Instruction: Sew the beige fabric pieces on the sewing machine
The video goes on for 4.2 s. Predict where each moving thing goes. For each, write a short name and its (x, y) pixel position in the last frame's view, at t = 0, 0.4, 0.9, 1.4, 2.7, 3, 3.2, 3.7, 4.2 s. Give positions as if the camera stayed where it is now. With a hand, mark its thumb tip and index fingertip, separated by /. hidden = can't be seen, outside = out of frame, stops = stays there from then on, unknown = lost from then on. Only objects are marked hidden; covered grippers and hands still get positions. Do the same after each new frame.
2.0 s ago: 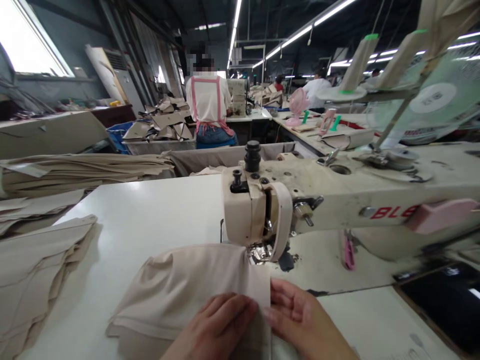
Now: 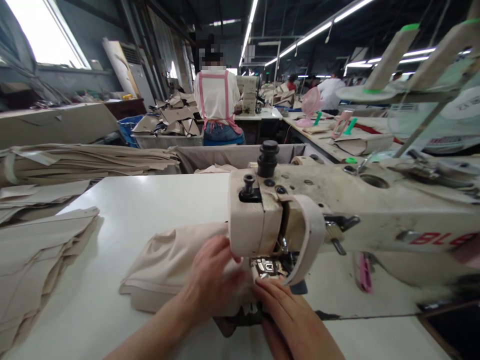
beige fabric piece: (184, 268) (180, 275) (181, 273) (184, 260) (183, 258) (182, 259) (181, 258) stops
left hand: (251, 274)/(246, 264) (250, 287)/(258, 287) (248, 293)/(261, 301) (247, 273)/(252, 283) (245, 272)/(254, 279) stops
right hand: (272, 315)/(253, 289) (280, 322)/(256, 294) (278, 321)/(248, 298) (274, 310)/(252, 283) (286, 313)/(256, 273) (286, 314)/(253, 272) (285, 313)/(254, 272) (287, 306)/(261, 278) (287, 305)/(263, 286)

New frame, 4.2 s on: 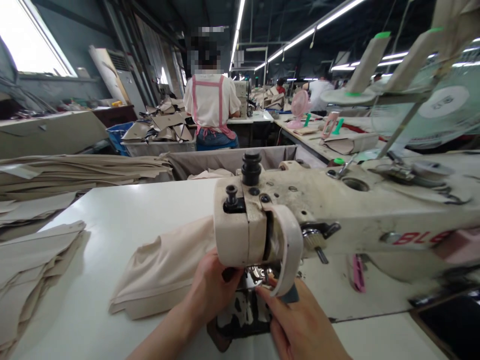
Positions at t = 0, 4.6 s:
beige fabric piece: (173, 268) (209, 329)
left hand: (240, 265)/(246, 272) (248, 290)/(245, 288)
right hand: (284, 313)/(259, 295) outside/(251, 351)

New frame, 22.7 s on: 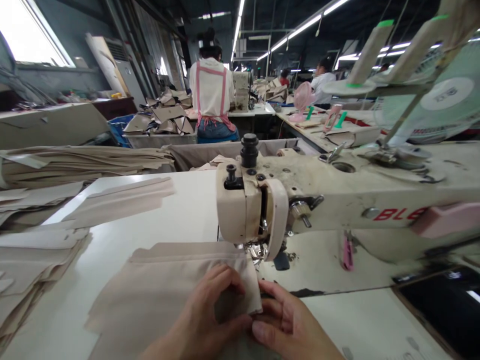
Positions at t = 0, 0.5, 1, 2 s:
beige fabric piece: (176, 298) (177, 305) (178, 302) (177, 278)
left hand: (249, 315)/(241, 301) (247, 309)/(256, 312) (254, 328)/(258, 316) (234, 253)/(237, 258)
right hand: (257, 331)/(250, 288) (246, 312)/(239, 311) (249, 319)/(244, 327) (254, 298)/(240, 297)

